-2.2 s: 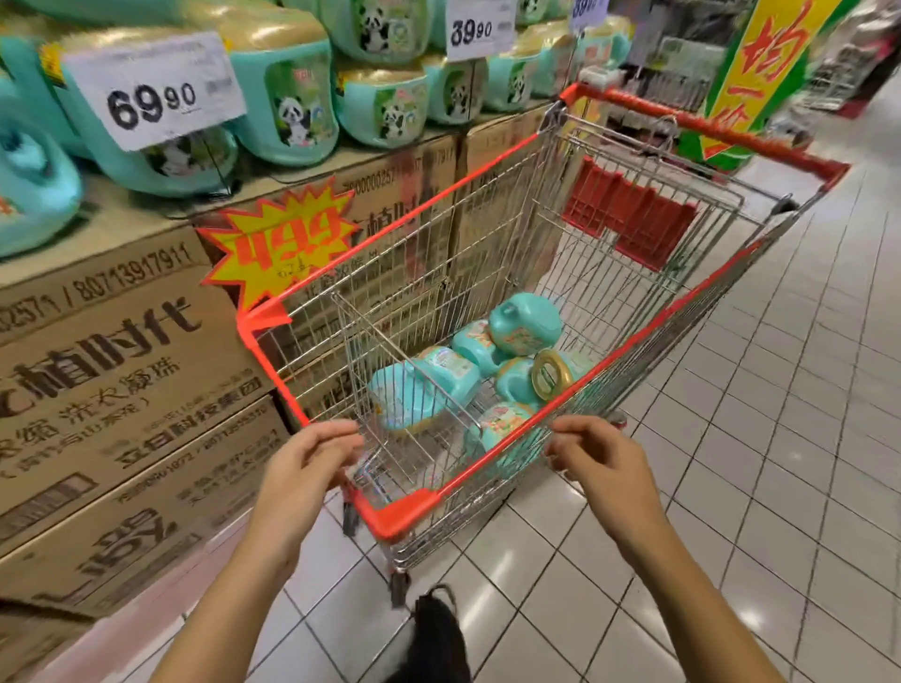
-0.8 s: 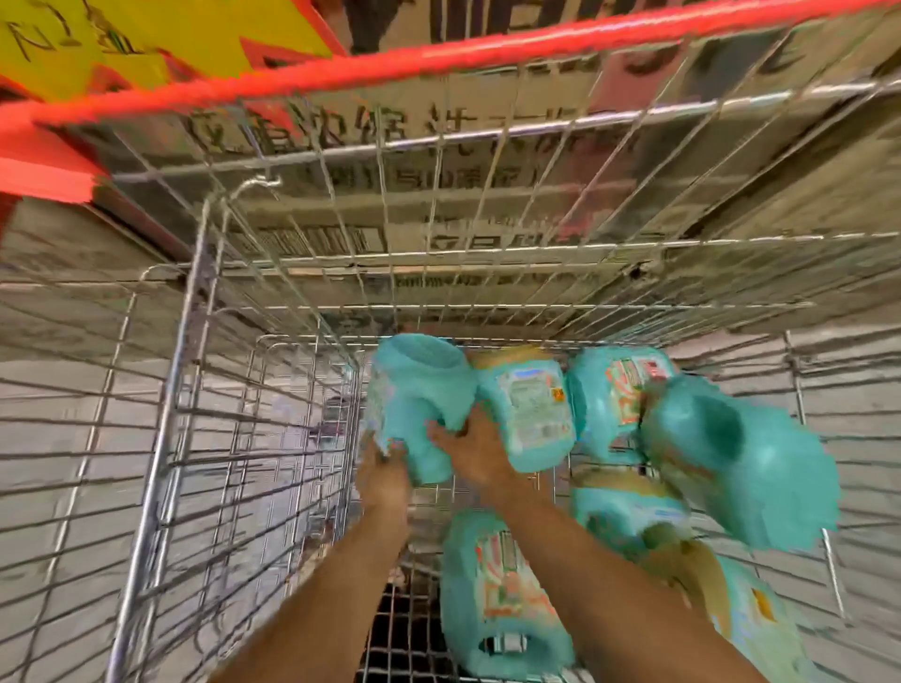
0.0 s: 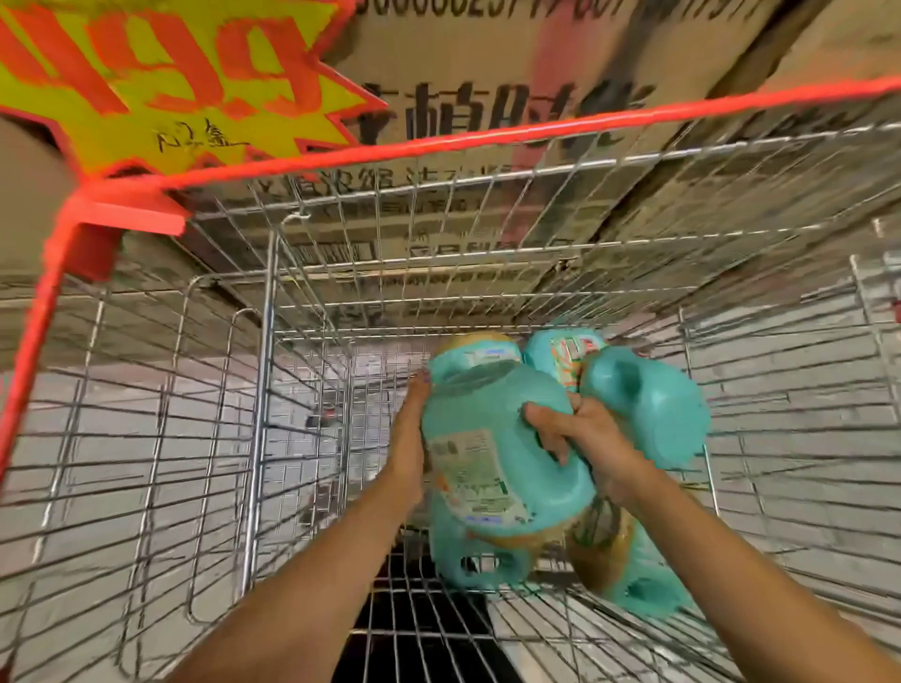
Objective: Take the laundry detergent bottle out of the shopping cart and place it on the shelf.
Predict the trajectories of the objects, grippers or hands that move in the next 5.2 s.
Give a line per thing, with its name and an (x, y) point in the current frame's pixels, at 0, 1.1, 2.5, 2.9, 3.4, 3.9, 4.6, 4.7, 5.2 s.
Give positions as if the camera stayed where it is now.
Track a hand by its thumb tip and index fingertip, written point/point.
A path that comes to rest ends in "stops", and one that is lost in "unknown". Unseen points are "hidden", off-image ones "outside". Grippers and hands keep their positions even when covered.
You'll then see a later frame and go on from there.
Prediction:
teal detergent bottle with gold lid: (501, 453) (529, 426) outside hidden hidden hidden hidden hidden hidden
left hand: (432, 377)/(468, 386) (444, 465)/(437, 299) unknown
right hand: (519, 410)/(551, 442) (619, 577)/(642, 379) outside unknown

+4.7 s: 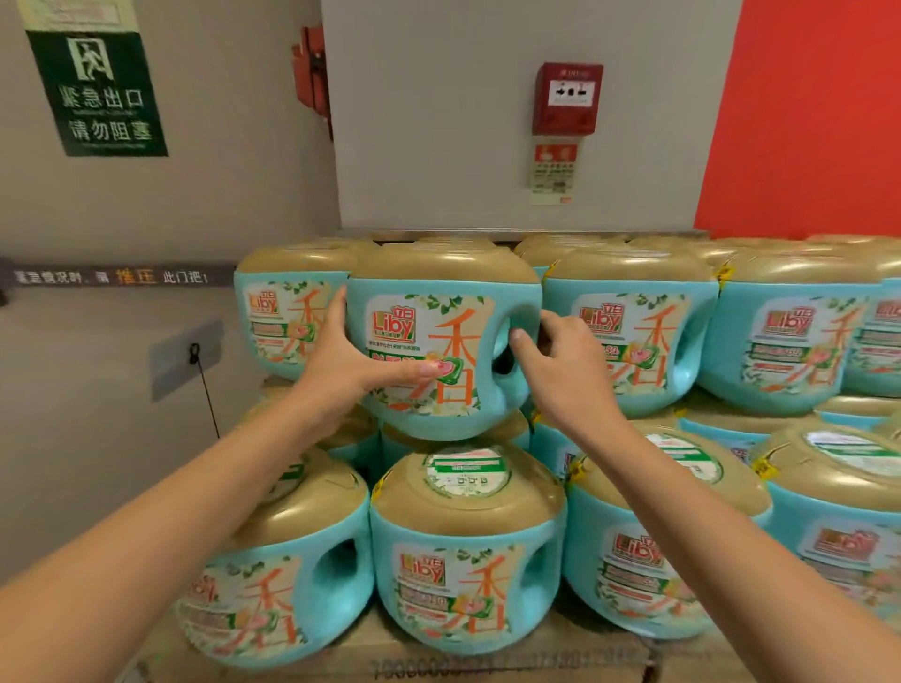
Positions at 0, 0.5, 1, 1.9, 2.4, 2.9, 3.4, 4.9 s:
teal detergent bottle with gold lid: (442, 341) (437, 337) (441, 340) (444, 321) stops
left hand: (438, 378)/(379, 289) (443, 374)/(373, 301) (444, 368)/(367, 308) (415, 335)/(411, 303) outside outside unknown
right hand: (512, 331)/(512, 345) (606, 350)/(666, 308) (611, 363)/(675, 320) (665, 352)/(693, 334) outside unknown

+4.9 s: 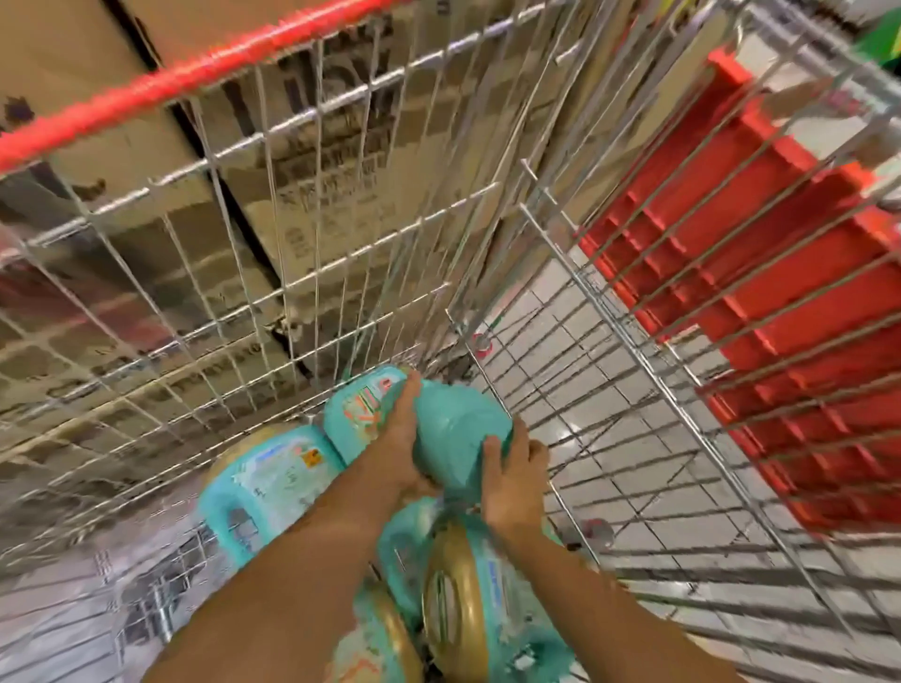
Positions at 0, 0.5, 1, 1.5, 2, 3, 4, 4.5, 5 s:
teal detergent bottle with gold lid: (459, 434) (406, 465) hidden hidden hidden hidden hidden hidden hidden
left hand: (427, 373)/(456, 401) (365, 454)/(395, 446) unknown
right hand: (491, 438)/(512, 420) (473, 432)/(466, 441) unknown

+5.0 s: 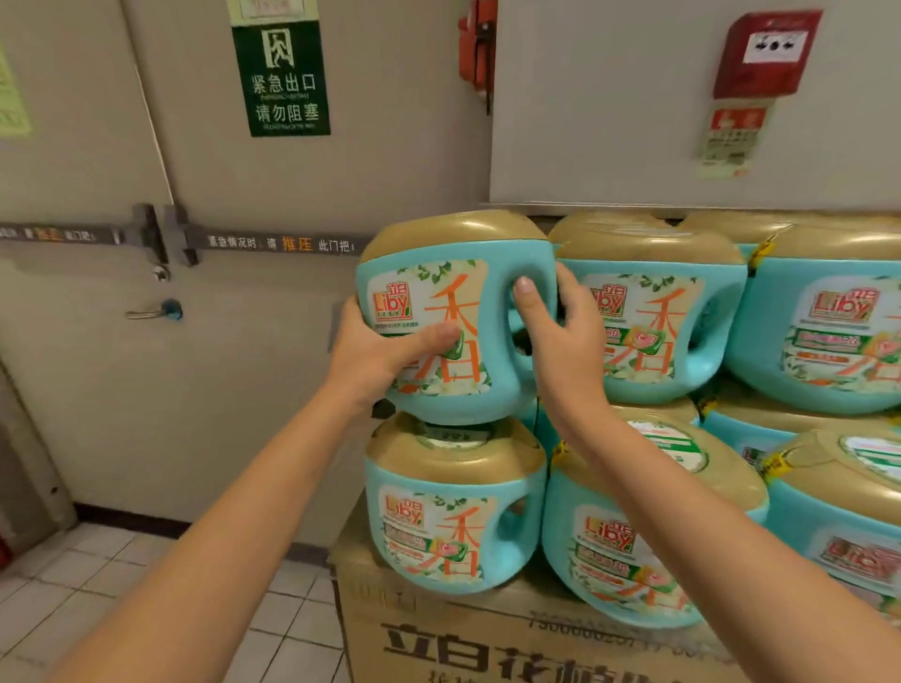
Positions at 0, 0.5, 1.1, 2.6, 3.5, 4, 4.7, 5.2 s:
teal detergent bottle with gold lid: (648, 310) (648, 310) (638, 314) (627, 305) stops
teal detergent bottle with gold lid: (456, 318) (459, 311) (464, 302) stops
left hand: (461, 336)/(415, 298) (466, 335)/(400, 274) (468, 322)/(413, 269) outside unknown
right hand: (522, 278)/(522, 273) (611, 323)/(639, 282) (636, 320)/(711, 239) outside unknown

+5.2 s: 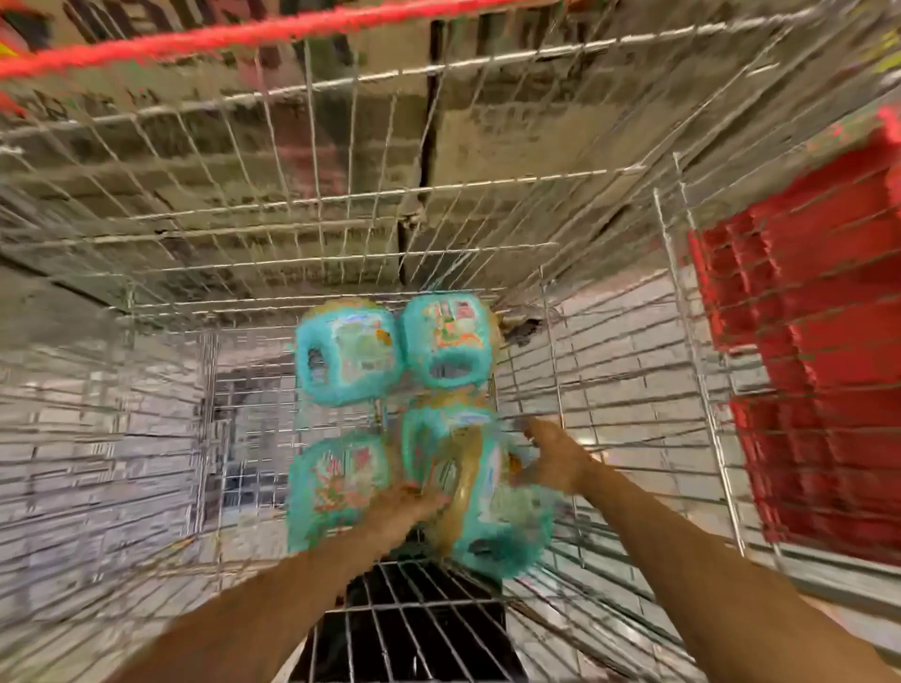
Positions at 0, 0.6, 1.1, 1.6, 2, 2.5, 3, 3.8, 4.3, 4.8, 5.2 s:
teal detergent bottle with gold lid: (490, 503) (481, 500) (459, 428) (559, 295) (603, 353) hidden hidden hidden hidden hidden hidden
left hand: (456, 507)/(433, 497) (470, 513)/(437, 483) (442, 379)/(401, 364) (477, 368)/(355, 160) unknown
right hand: (518, 480)/(520, 435) (494, 490)/(492, 462) (499, 382)/(498, 382) outside/(627, 213) unknown

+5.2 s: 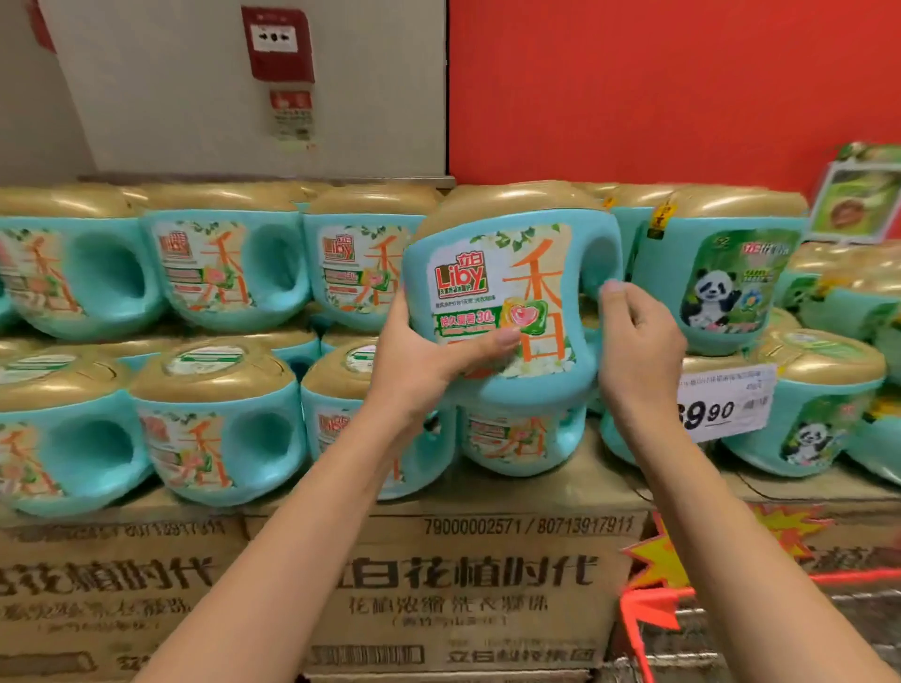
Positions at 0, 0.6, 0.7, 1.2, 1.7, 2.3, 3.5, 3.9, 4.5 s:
teal detergent bottle with gold lid: (512, 299) (528, 275) (529, 275) (524, 272) (524, 271) (522, 272) hidden hidden hidden
left hand: (514, 346)/(459, 294) (535, 317)/(460, 246) (538, 314)/(462, 247) (531, 313)/(452, 245) (533, 315)/(444, 251) (531, 385)/(529, 357) outside outside outside
right hand: (605, 284)/(595, 323) (553, 303)/(607, 260) (555, 300)/(612, 258) (553, 300)/(609, 259) (556, 298)/(608, 261) (644, 442)/(637, 421) outside outside outside

